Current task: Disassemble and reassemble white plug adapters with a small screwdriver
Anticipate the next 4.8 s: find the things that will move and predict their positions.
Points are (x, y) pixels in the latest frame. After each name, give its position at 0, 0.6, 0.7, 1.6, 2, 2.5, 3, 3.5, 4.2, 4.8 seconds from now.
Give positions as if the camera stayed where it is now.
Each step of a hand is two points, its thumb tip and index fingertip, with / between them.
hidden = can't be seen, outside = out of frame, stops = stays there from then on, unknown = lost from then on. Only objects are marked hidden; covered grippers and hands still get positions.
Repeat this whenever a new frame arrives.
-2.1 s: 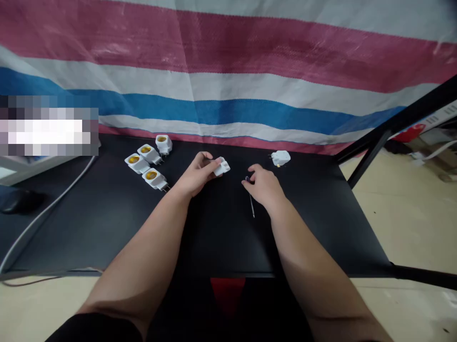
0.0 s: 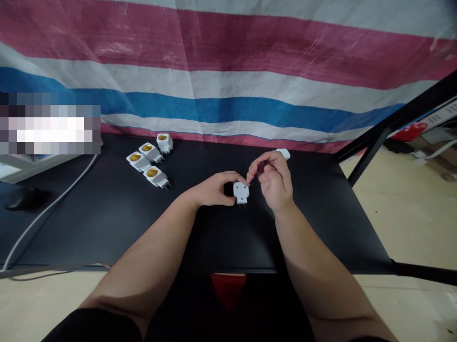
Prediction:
right hand: (264, 165)/(258, 162) (251, 171)/(256, 164) (251, 169)/(252, 161) (254, 171)/(256, 168) (256, 167)/(253, 170) (268, 158)/(253, 170) (267, 162)/(258, 168) (260, 167)/(259, 171) (270, 158)/(255, 176) (281, 152)/(264, 169)

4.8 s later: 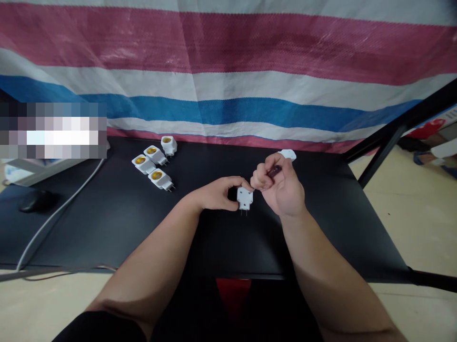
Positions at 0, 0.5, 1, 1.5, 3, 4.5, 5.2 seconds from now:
small screwdriver: (268, 176) (256, 178) (251, 183) (250, 184) (252, 184) (262, 182) (266, 176)
right hand: (288, 154)/(270, 171) (264, 164)/(262, 170) (256, 174)/(256, 173) (251, 178)/(249, 174) (257, 174)/(253, 179) (270, 168)/(265, 174) (290, 154)/(281, 164)

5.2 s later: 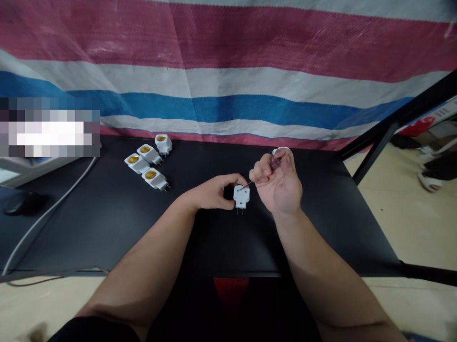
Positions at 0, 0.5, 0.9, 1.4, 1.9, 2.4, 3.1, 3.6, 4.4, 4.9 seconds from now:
small screwdriver: (261, 174) (261, 172) (261, 173) (262, 172) (265, 171) (258, 178) (252, 186) (252, 185) (250, 186) (255, 184)
left hand: (233, 206)/(248, 191) (234, 205)/(240, 193) (233, 205)/(239, 193) (234, 205)/(240, 194) (234, 205)/(240, 194) (232, 201)/(242, 192) (232, 202)/(245, 192) (234, 202)/(247, 189) (233, 202)/(238, 193) (233, 202)/(240, 193)
right hand: (285, 152)/(277, 162) (278, 152)/(273, 161) (276, 154)/(270, 163) (276, 152)/(274, 163) (288, 148)/(282, 161) (269, 160)/(267, 168) (251, 179)/(258, 177) (250, 179)/(258, 177) (254, 178)/(247, 183) (259, 170)/(245, 183)

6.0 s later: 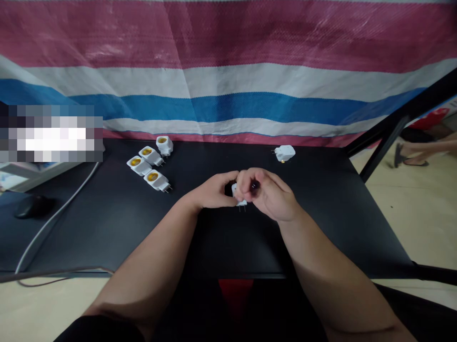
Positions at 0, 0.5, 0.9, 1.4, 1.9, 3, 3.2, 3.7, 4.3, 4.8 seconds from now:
white plug adapter body: (238, 195) (240, 195) (240, 188) (239, 182) (237, 184) (237, 184) (233, 180) stops
white adapter cover plate: hidden hidden hidden hidden hidden hidden (243, 187) (241, 178) (251, 173) (263, 174)
small screwdriver: (253, 187) (261, 178) (261, 188) (256, 200) stops
left hand: (235, 202)/(243, 192) (235, 202)/(246, 189) (230, 184)/(244, 163) (235, 194)/(243, 161) (238, 192)/(239, 177) (238, 191)/(237, 180) stops
right hand: (256, 171)/(246, 188) (280, 150)/(257, 175) (255, 161)/(251, 162) (246, 178)/(241, 172) (242, 193)/(235, 182) (244, 192)/(241, 182) (245, 189)/(247, 186) (243, 185)/(243, 182) (249, 179)/(249, 175) (261, 177)/(264, 171)

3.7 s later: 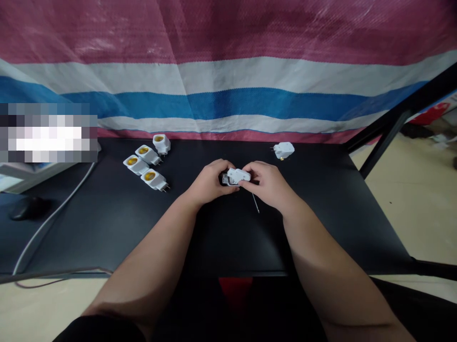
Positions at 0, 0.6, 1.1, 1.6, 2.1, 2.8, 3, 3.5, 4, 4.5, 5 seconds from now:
white plug adapter body: (231, 180) (231, 180) (230, 180) (230, 178) (234, 171) (233, 168) (231, 166) (224, 169) (225, 170) (224, 169) (232, 174)
white adapter cover plate: (239, 176) (249, 171) (261, 172) stops
left hand: (237, 187)/(235, 175) (237, 190)/(234, 175) (235, 189)/(234, 176) (230, 187)/(234, 174) (232, 178)/(237, 166) (229, 175)/(241, 162) (231, 175)/(233, 159) (224, 177)/(220, 165) (223, 179)/(222, 167) (223, 178)/(221, 166) (231, 184)/(235, 169)
right hand: (241, 183)/(241, 180) (248, 177)/(248, 173) (260, 175)/(263, 169) (265, 166)/(266, 164) (245, 158)/(236, 164) (244, 163)/(234, 167) (240, 170)/(234, 169) (242, 188)/(232, 187) (242, 190)/(233, 189) (237, 188)/(232, 190) (244, 174)/(252, 174)

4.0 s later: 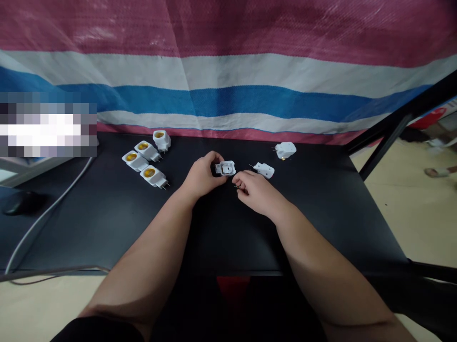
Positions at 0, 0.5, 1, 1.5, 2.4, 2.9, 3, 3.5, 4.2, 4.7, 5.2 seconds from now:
white plug adapter body: (226, 168) (226, 167) (234, 172) (234, 174) (228, 170) stops
left hand: (224, 178)/(223, 165) (223, 177)/(223, 164) (232, 183)/(236, 168) (236, 184)/(237, 169) (226, 179)/(228, 166) stops
right hand: (243, 189)/(234, 188) (238, 187)/(233, 189) (246, 173)/(254, 173) (242, 174)/(253, 174) (240, 188)/(238, 188) (246, 177)/(244, 180) (259, 167)/(256, 169) (267, 173)/(266, 174) (265, 165)/(262, 165) (260, 166)/(258, 167) (259, 167)/(257, 165)

